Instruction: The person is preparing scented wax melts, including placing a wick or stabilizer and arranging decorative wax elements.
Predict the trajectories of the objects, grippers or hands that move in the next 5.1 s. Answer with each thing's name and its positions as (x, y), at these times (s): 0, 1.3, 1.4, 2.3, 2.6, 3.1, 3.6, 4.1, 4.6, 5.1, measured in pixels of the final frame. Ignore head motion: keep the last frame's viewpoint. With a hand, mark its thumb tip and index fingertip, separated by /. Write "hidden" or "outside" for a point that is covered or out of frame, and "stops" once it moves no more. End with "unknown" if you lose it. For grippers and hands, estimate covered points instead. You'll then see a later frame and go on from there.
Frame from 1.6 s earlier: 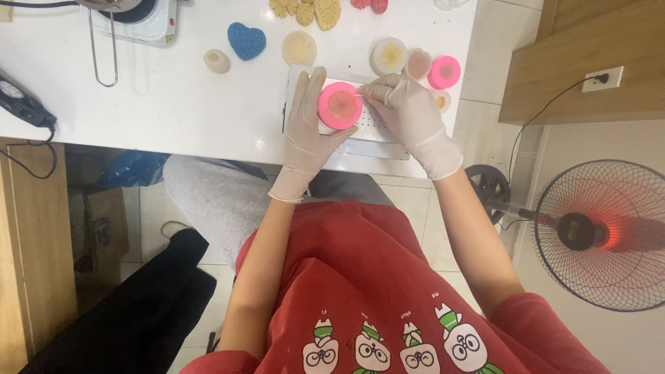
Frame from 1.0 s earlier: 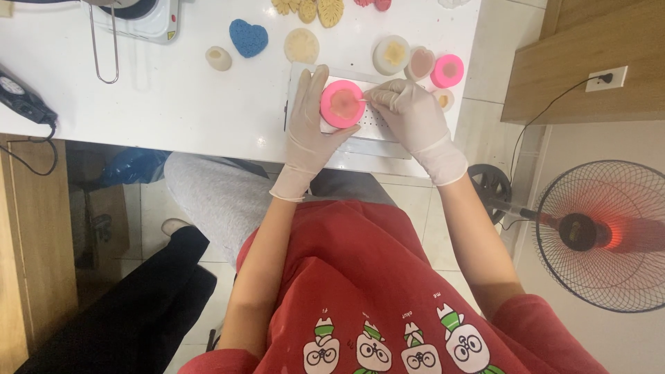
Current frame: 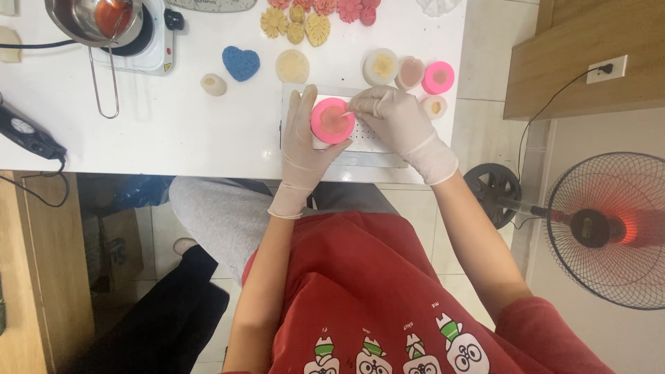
small white stick: (348, 113) (353, 116) (346, 105) (107, 18) (100, 25) (114, 18) (259, 59) (394, 97) (370, 114) (367, 115)
left hand: (348, 143)/(310, 92) (297, 146)/(266, 115) (260, 149)/(230, 130) (194, 127)/(154, 123) (192, 125)/(152, 121) (194, 126)/(154, 121) (194, 127)/(155, 122) (199, 129)/(169, 120) (360, 154)/(325, 99) (359, 143)/(325, 94)
right hand: (361, 119)/(349, 109) (360, 120)/(354, 115) (352, 108)/(348, 102) (119, 24)/(121, 15) (113, 30)/(106, 22) (127, 30)/(122, 21) (205, 7)/(210, 6) (398, 109)/(398, 98) (380, 120)/(375, 108) (377, 120)/(373, 108)

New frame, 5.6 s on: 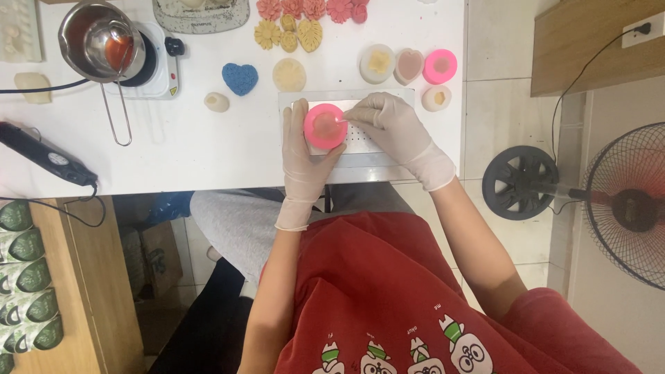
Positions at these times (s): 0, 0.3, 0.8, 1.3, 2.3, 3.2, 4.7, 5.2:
small white stick: (342, 121) (342, 119) (347, 117) (340, 122) (343, 125) (346, 131) (354, 137) (350, 137)
left hand: (341, 145)/(300, 104) (342, 146)/(301, 104) (342, 146)/(300, 104) (342, 145)/(300, 105) (340, 144)/(298, 103) (336, 148)/(298, 107) (353, 154)/(334, 126) (354, 154)/(335, 128)
right hand: (359, 126)/(345, 116) (359, 126)/(346, 118) (363, 127)/(350, 117) (355, 125)/(342, 117) (356, 127)/(346, 119) (355, 132)/(351, 125) (359, 139)/(358, 132) (357, 139)/(356, 132)

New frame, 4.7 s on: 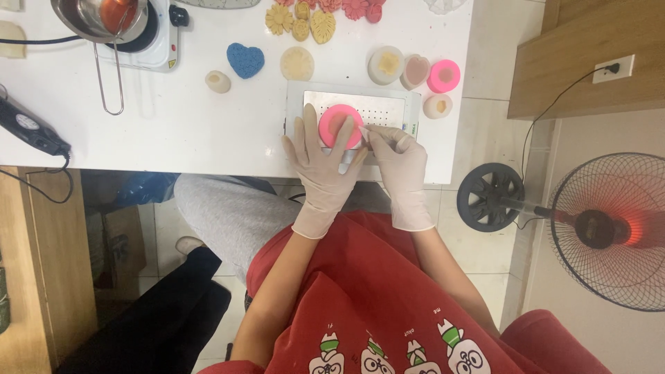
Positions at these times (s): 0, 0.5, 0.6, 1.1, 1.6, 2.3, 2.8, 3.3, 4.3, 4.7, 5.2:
large round pink silicone mold: (341, 126) (341, 126) (342, 127) (333, 145) (333, 145) (333, 145) (333, 145) (333, 145) (333, 145) (338, 145) (339, 141)
small white stick: (365, 133) (361, 133) (361, 133) (366, 135) (370, 128) (172, 93) (86, 46) (92, 45) hidden hidden hidden
left hand: (362, 150)/(349, 119) (364, 149)/(351, 121) (364, 149)/(352, 119) (318, 148)/(278, 119) (204, 152)/(161, 149) (188, 137)/(147, 141) (187, 132)/(146, 135) (189, 132)/(149, 134) (252, 153)/(236, 127) (332, 180)/(310, 125) (347, 190)/(320, 140)
right hand: (371, 135)/(369, 129) (368, 135)/(367, 128) (368, 134)/(366, 129) (372, 138)/(370, 133) (376, 132)/(375, 124) (177, 101)/(181, 90) (94, 44)/(90, 32) (108, 50)/(103, 44) (381, 170)/(366, 161) (381, 156)/(367, 144) (377, 137)/(365, 129)

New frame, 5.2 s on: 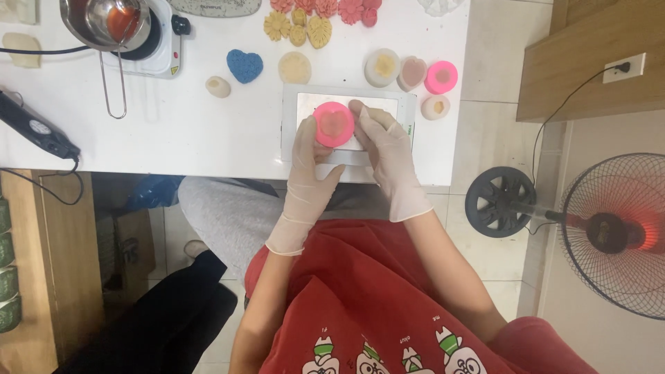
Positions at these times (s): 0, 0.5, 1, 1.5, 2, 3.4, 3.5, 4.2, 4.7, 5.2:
small white stick: hidden (349, 99) (348, 115) (328, 109) (336, 105) (348, 137) (349, 132) (345, 133) (350, 135) (346, 131)
left hand: (340, 169)/(312, 118) (332, 165)/(289, 116) (349, 154)/(300, 109) (352, 151)/(299, 113) (335, 144)/(304, 101) (348, 145)/(311, 110) stops
right hand: (367, 115)/(356, 109) (355, 99)/(350, 96) (350, 120)/(348, 112) (336, 108)/(333, 105) (343, 107)/(341, 107) (357, 142)/(353, 131) (356, 135)/(354, 127) (350, 133)/(359, 127) (360, 140)/(353, 130) (352, 135)/(351, 127)

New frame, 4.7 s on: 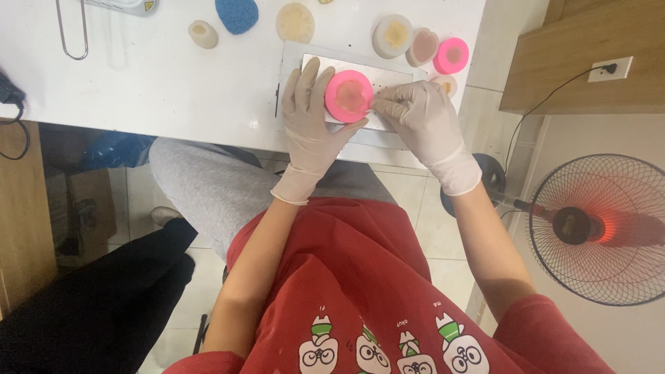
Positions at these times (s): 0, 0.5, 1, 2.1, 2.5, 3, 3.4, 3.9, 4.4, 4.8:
small white stick: (370, 108) (367, 103) (367, 108) (389, 118) (384, 122) (379, 121) (377, 122) (375, 119) (373, 125) (281, 115)
left hand: (362, 120)/(331, 71) (365, 117)/(331, 69) (363, 116)/(331, 67) (362, 114)/(339, 62) (354, 146)/(337, 117) (375, 159)/(368, 116) (375, 161)/(366, 117) (376, 159)/(366, 115) (337, 177)/(326, 138) (181, 107)/(141, 106)
right hand: (380, 115)/(374, 103) (373, 108)/(373, 99) (373, 111)/(370, 103) (393, 126)/(395, 115) (386, 129)/(393, 126) (385, 133)/(388, 126) (379, 132)/(383, 125) (380, 128)/(382, 121) (380, 133)/(380, 126) (291, 119)/(286, 111)

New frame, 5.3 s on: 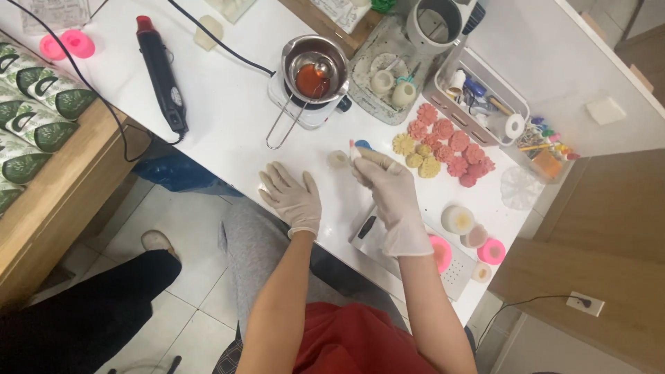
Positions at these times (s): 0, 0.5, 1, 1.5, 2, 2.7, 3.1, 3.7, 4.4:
large round pink silicone mold: (439, 253) (439, 253) (439, 253) (439, 253) (439, 253) (430, 261) (425, 260) stops
small white stick: (353, 152) (347, 70) (360, 76) (499, 155) hidden hidden hidden (454, 292) (449, 289)
left hand: (305, 174)/(274, 165) (306, 175)/(276, 164) (305, 174)/(275, 161) (311, 171)/(282, 158) (408, 266)/(417, 243) (434, 293)/(453, 258) (423, 301)/(436, 261) (435, 295)/(441, 250) (435, 294)/(441, 256)
right hand: (360, 161)/(356, 152) (356, 73)/(354, 65) (366, 75)/(370, 75) (501, 162)/(505, 156) (486, 323)/(474, 310) (476, 303)/(470, 294) (480, 283)/(473, 274) (458, 301)/(459, 295) (452, 295)/(455, 293)

